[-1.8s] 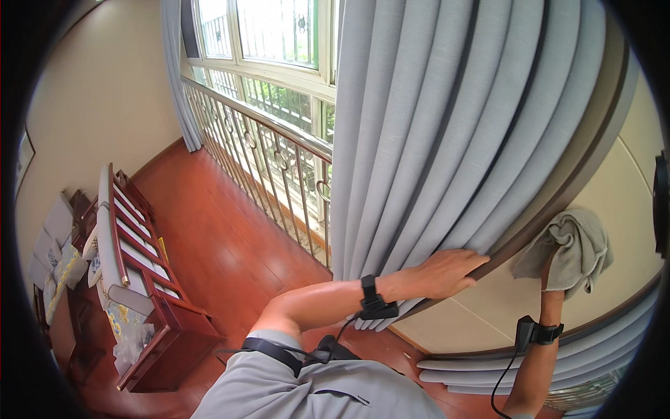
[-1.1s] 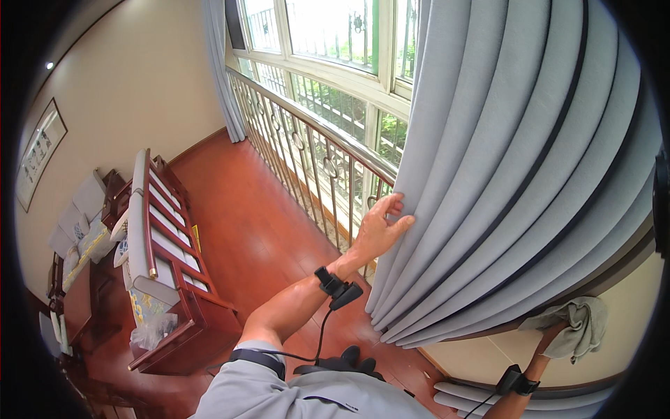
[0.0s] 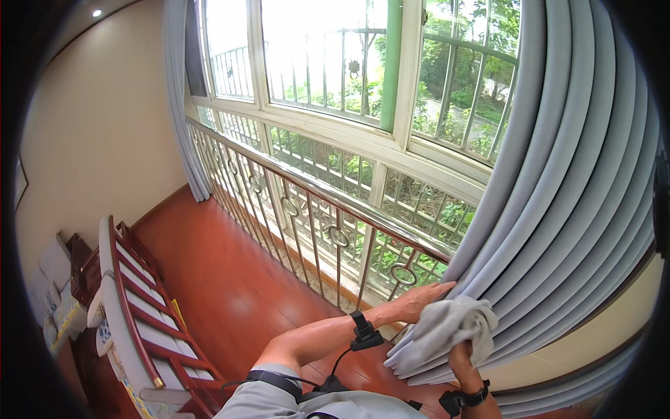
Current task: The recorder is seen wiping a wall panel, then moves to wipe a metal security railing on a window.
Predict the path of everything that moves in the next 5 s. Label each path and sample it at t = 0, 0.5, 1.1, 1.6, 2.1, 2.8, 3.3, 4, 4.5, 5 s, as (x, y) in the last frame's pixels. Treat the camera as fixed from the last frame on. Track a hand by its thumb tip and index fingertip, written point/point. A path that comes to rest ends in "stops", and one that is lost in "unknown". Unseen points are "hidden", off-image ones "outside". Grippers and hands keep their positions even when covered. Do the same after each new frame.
gray cleaning cloth: (455, 327) (420, 261) (407, 241) (427, 248) (485, 287) (532, 311) (518, 303) (413, 253) (399, 232) (476, 286)
gray-blue pleated curtain: (555, 209) (533, 247) (533, 247) (533, 247) (545, 253) (592, 292) (575, 281) (509, 252) (509, 252) (530, 268)
left hand: (442, 317)/(453, 284) (349, 281)/(354, 259) (340, 213)/(344, 203) (343, 225)/(357, 207) (343, 224)/(357, 204) (337, 223)/(354, 204) (339, 224)/(356, 204) stops
right hand: (449, 329)/(445, 311) (408, 272)/(410, 263) (383, 245)/(399, 232) (420, 243)/(430, 237) (486, 281)/(494, 281) (537, 301)/(538, 300) (517, 299)/(526, 298) (401, 252)/(413, 244) (385, 233)/(401, 223) (473, 283)/(484, 280)

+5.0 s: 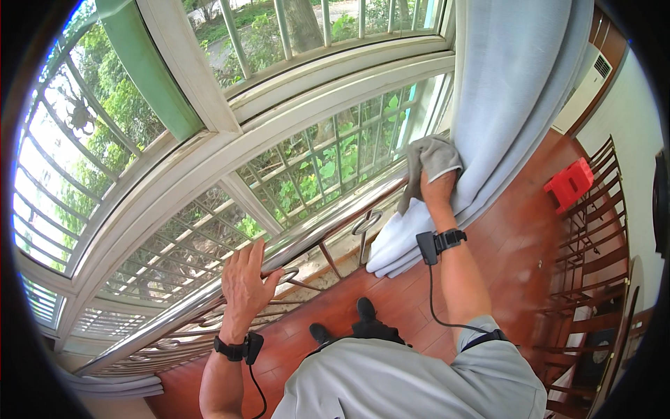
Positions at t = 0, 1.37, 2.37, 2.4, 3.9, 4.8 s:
gray cleaning cloth: (431, 160) (427, 182) (276, 242) (269, 240) (262, 262) (229, 284)
gray-blue pleated curtain: (502, 115) (509, 116) (455, 133) stops
left hand: (279, 273)/(261, 242) (280, 272)/(264, 241) (246, 282)/(227, 258) (244, 282)/(224, 258) (279, 277)/(254, 244) (261, 285)/(238, 256)
right hand: (426, 161)/(430, 150) (428, 184)/(432, 179) (268, 265)/(259, 257) (261, 268)/(252, 260) (331, 216)/(335, 198) (344, 206)/(343, 192)

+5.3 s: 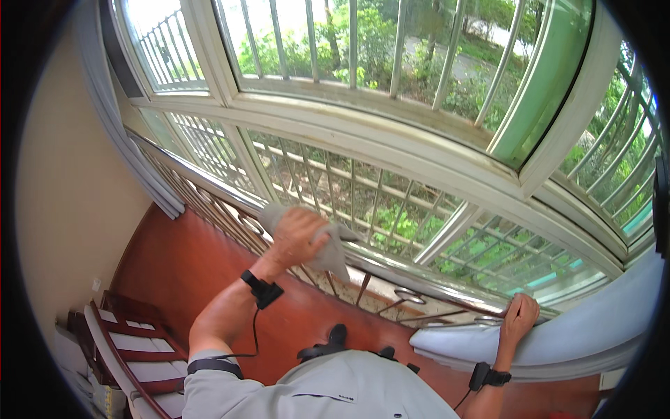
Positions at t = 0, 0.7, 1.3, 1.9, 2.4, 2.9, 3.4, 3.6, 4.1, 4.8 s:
gray cleaning cloth: (310, 237) (285, 217) (350, 253) (420, 280) (400, 272) (413, 276) (470, 293) (483, 298) (506, 306) (507, 351)
gray-blue pleated curtain: (591, 330) (591, 330) (591, 330) (591, 330) (591, 330) (604, 343) (603, 351) (603, 353) (611, 352) (619, 347)
left hand: (326, 236)/(325, 222) (300, 212)/(298, 210) (398, 271)/(397, 253) (468, 298)/(473, 283) (416, 277)/(421, 262) (445, 277)/(440, 262) (496, 302)/(498, 287) (507, 306)/(509, 291) (525, 321)/(525, 308) (510, 323)/(513, 326)
right hand: (519, 297)/(518, 299) (526, 299)/(522, 303) (525, 299)/(520, 300) (518, 293)/(516, 296) (516, 295)/(514, 302) (521, 328)/(531, 319) unknown

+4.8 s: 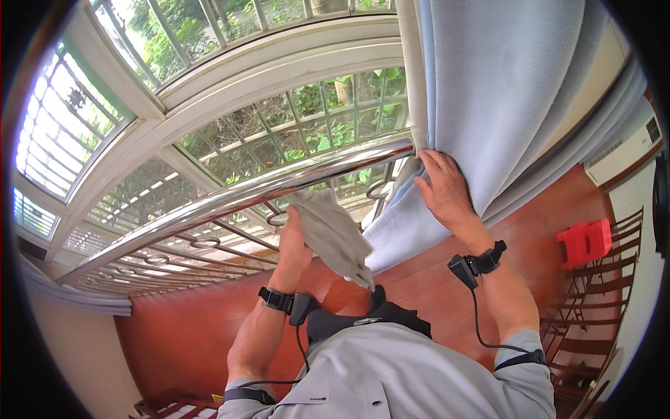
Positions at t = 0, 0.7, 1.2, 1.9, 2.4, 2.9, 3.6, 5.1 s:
gray cleaning cloth: (331, 235) (336, 210) (337, 203) (330, 205) (330, 212) (329, 209) (332, 199) (344, 188)
gray-blue pleated curtain: (502, 120) (503, 115) (497, 111) (494, 110) (505, 116) (492, 130) (460, 141) (491, 88)
left hand: (293, 206)/(315, 205) (329, 188)/(334, 194) (342, 205)/(340, 197) (335, 192)/(331, 193) (329, 205)/(325, 199) (338, 221)/(332, 202) (346, 201)/(338, 191) (354, 190)/(345, 184)
right hand: (420, 182)/(423, 154) (420, 185)/(420, 158) (411, 182)/(412, 151) (405, 193)/(398, 167) (419, 179)/(415, 148) (408, 185)/(407, 158) (398, 203)/(393, 184) (389, 203)/(386, 184)

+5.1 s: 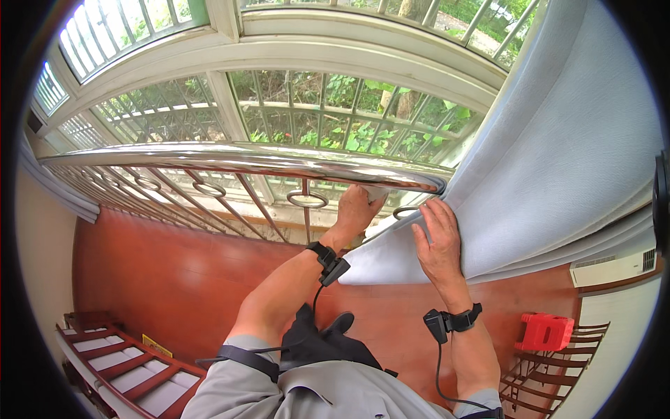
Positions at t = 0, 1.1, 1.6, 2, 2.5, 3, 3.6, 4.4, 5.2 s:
gray cleaning cloth: (372, 194) (338, 208) (300, 191) (271, 210) (243, 211) (227, 243) (191, 252) (221, 271) (258, 209)
gray-blue pleated curtain: (555, 173) (529, 166) (528, 178) (530, 173) (374, 235) stops
left hand: (381, 200)/(374, 190) (340, 206)/(336, 196) (310, 191)/(302, 185) (277, 222)/(278, 209) (245, 218)/(251, 210) (216, 228)/(223, 218) (182, 250)/(210, 218) (204, 245)/(213, 237) (196, 195)/(200, 185)
right hand: (418, 228)/(423, 210) (415, 213)/(422, 193) (396, 227)/(402, 210) (363, 224)/(372, 206) (267, 230)/(283, 204) (225, 248)/(232, 242) (188, 251)/(202, 236) (217, 260)/(216, 256) (251, 204)/(281, 191)

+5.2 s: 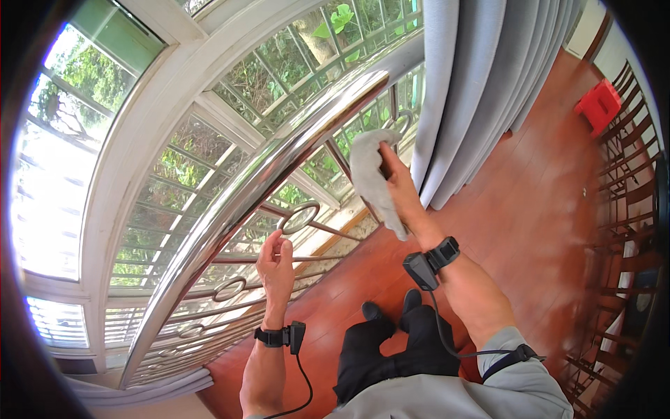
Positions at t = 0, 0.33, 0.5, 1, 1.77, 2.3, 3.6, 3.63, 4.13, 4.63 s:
gray cleaning cloth: (371, 174) (318, 160) (325, 152) (352, 192) (368, 214) (349, 189) (373, 190) (378, 186) (395, 133) (384, 157)
left hand: (287, 243)/(281, 232) (316, 239)/(307, 233) (320, 235)/(312, 229) (318, 219)/(322, 220) (314, 214)/(320, 215) (311, 210)/(317, 212) (309, 211)/(317, 213) (310, 211)/(317, 213) (301, 208)/(310, 212) (300, 211)/(307, 213)
right hand: (363, 172)/(371, 139) (325, 152)/(331, 130) (325, 150)/(329, 137) (354, 190)/(355, 179) (370, 210)/(371, 205) (354, 182)/(353, 176) (382, 186)/(379, 182) (387, 182)/(384, 178) (396, 134)/(399, 128) (388, 153)/(391, 148)

